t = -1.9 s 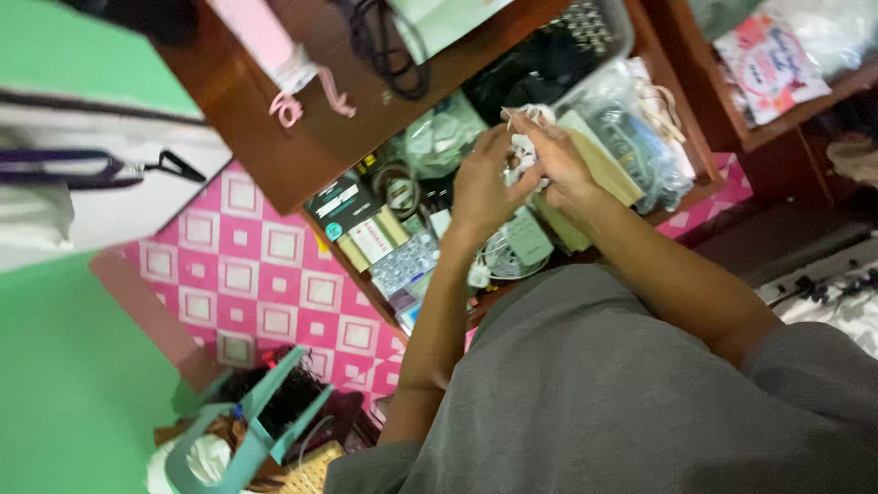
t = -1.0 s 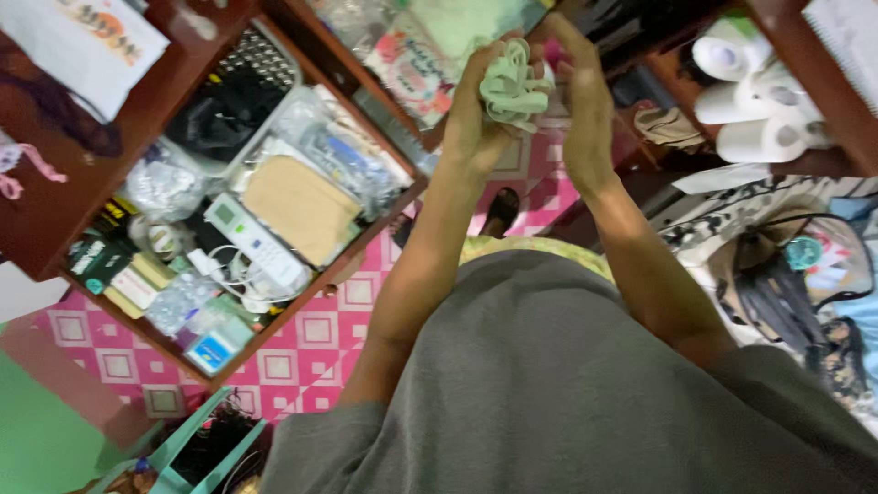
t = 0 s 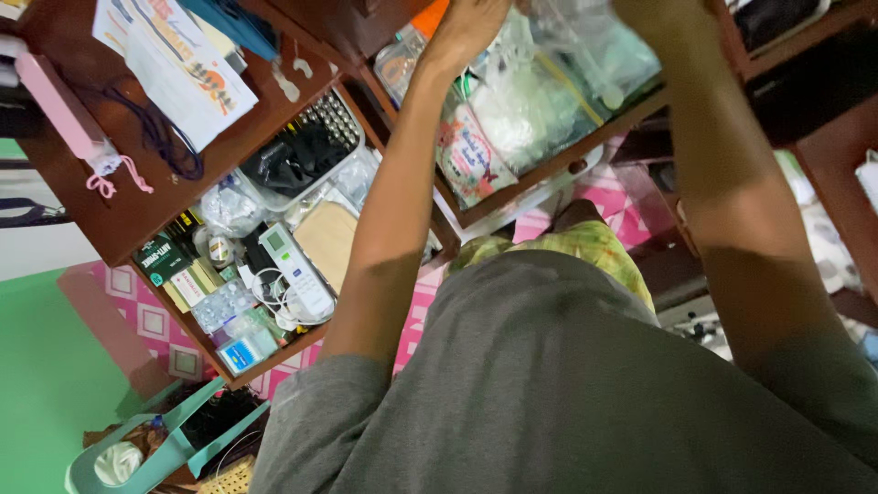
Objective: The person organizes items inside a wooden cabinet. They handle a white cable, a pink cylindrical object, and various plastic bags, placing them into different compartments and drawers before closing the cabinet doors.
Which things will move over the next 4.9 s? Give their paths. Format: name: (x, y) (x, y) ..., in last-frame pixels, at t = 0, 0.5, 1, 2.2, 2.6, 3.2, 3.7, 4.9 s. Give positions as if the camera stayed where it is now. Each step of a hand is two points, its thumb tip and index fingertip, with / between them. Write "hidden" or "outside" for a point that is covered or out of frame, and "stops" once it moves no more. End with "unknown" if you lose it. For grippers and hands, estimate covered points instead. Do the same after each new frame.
tangled white cord: (527, 90) (508, 54) stops
left hand: outside/(514, 11) outside outside outside outside outside outside outside

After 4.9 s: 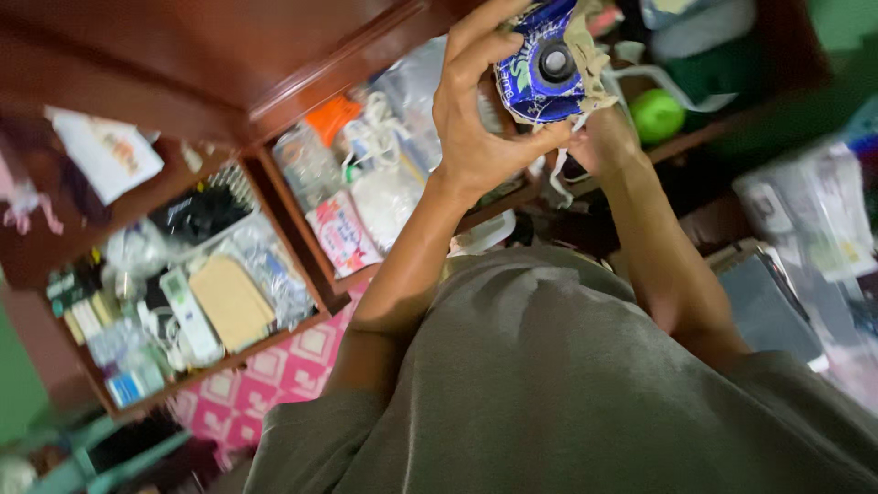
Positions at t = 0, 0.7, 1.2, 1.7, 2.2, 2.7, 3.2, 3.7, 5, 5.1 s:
flat white elastic strip: (617, 89) (531, 86) (512, 71) (507, 90) (477, 104) (472, 115) (515, 91) (441, 97) (478, 137) (479, 136)
spool of white elastic: (551, 66) (408, 123) (434, 110) (399, 106) (425, 124) (444, 130) (438, 123) (432, 136) (422, 123) (445, 153)
left hand: (574, 105)/(510, 37) (367, 137)/(348, 131) (371, 140)/(375, 121) (374, 149)/(387, 139) (413, 157)/(403, 141) (444, 169)/(414, 113) (421, 173)/(446, 139) (422, 178)/(428, 133) (396, 161)/(422, 141) (411, 183)/(436, 161)
right hand: (582, 72)/(556, 62) (494, 70)/(493, 60) (480, 47)/(477, 56) (483, 74)/(486, 81) (451, 104)/(445, 80) (444, 109)/(436, 98) (502, 81)/(502, 81) (408, 41)/(389, 71) (497, 132)/(491, 142) (495, 116)/(487, 103)

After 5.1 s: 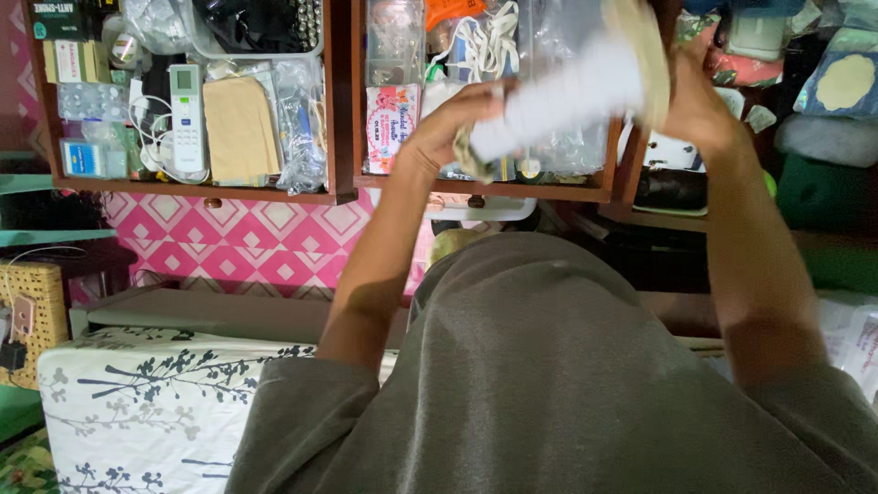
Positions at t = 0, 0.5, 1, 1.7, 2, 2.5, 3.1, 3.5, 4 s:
flat white elastic strip: (585, 103) (600, 96) (544, 96) (529, 85) (540, 163) (586, 116) (521, 111) (536, 138) (511, 117)
spool of white elastic: (560, 96) (521, 57) (520, 24) (522, 15) (563, 41) (521, 89) (487, 16) (545, 25) (534, 20)
left hand: (501, 109)/(532, 104) (497, 97)/(480, 64) (493, 42)/(490, 2) (505, 47)/(498, 3) (498, 71)/(522, 42) (496, 110)/(490, 78) (469, 33)/outside (488, 44)/(507, 16) (487, 41)/(498, 16)
right hand: (612, 92)/(611, 73) (585, 106)/(580, 110) (535, 130)/(529, 120) (533, 110)/(522, 122) (538, 120)/(533, 128) (582, 48)/(588, 58) (527, 134)/(536, 144) (569, 72)/(530, 94) (518, 144)/(506, 161)

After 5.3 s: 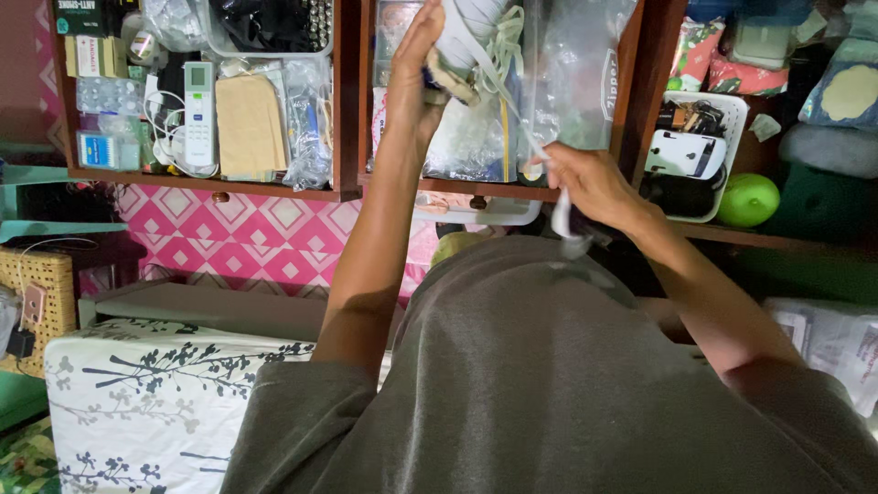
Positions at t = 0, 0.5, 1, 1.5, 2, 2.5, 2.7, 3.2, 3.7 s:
flat white elastic strip: (535, 140) (560, 93) (548, 88) (507, 91) (551, 83) (510, 135) (460, 116) (359, 88) (303, 115)
spool of white elastic: (469, 27) (464, 37) (431, 29) (512, 33) (536, 138) (483, 33) (471, 25) (378, 10) (262, 28)
left hand: (433, 26)/outside (424, 26)/(463, 24) (394, 9)/(428, 4) (467, 26)/(487, 4) (491, 129)/(509, 107) (455, 74)/(452, 36) (446, 83)/(440, 45) (329, 79)/(308, 47) (155, 73)/(163, 43)
right hand: (555, 165)/(538, 163) (601, 99)/(582, 94) (607, 130)/(601, 137) (503, 128)/(503, 94) (574, 65)/(574, 70) (523, 168)/(512, 134) (500, 158)/(482, 125) (371, 120)/(360, 100) (281, 101)/(285, 117)

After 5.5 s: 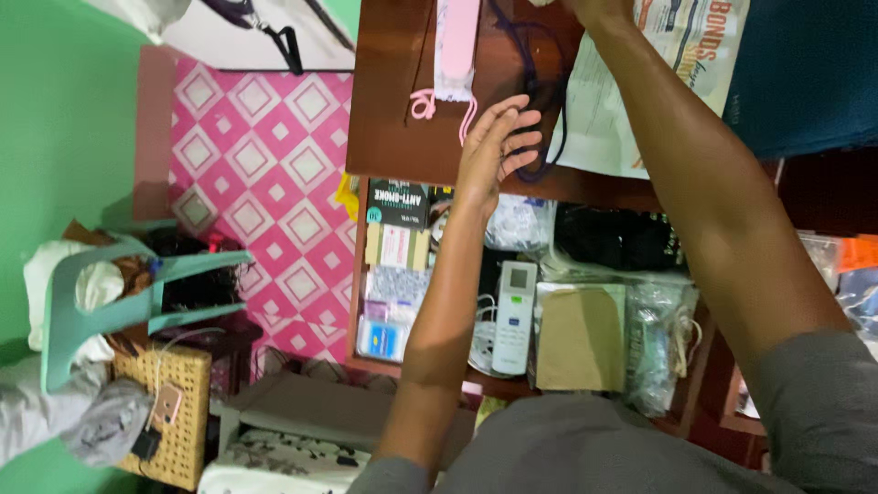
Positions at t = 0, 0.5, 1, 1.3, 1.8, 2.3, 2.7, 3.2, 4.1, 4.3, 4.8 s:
tangled white cord: outside outside outside outside outside outside (853, 293) (846, 324) (856, 316) (837, 345) (826, 346)
left hand: (511, 112)/(522, 101) (510, 111)/(520, 98) (537, 127)/(538, 113) (671, 216)/(671, 202) outside (854, 280)/(860, 267) (714, 257)/(706, 248) (875, 322)/(877, 299) (836, 376)/(828, 377) outside outside

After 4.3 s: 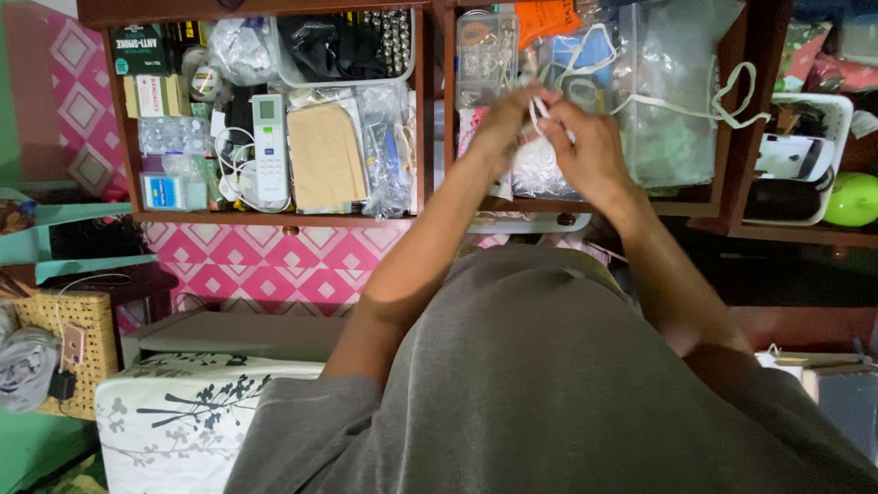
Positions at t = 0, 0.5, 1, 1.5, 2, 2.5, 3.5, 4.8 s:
tangled white cord: (546, 113) (516, 106) (539, 71) (553, 72) (565, 61) (540, 48) (523, 52) (535, 86)
left hand: (530, 77)/(547, 95) (497, 38)/(521, 48) (532, 71)/(555, 94) (544, 85)/(551, 112) (557, 79)/(552, 105) (502, 88)/(510, 102) (522, 25)/(555, 27) (525, 75)/(547, 96)
right hand: (547, 121)/(550, 121) (535, 182)/(542, 183) (570, 44)/(561, 26) (564, 56)/(564, 53) (567, 58)/(561, 34) outside (554, 74)/(532, 50) (575, 87)/outside

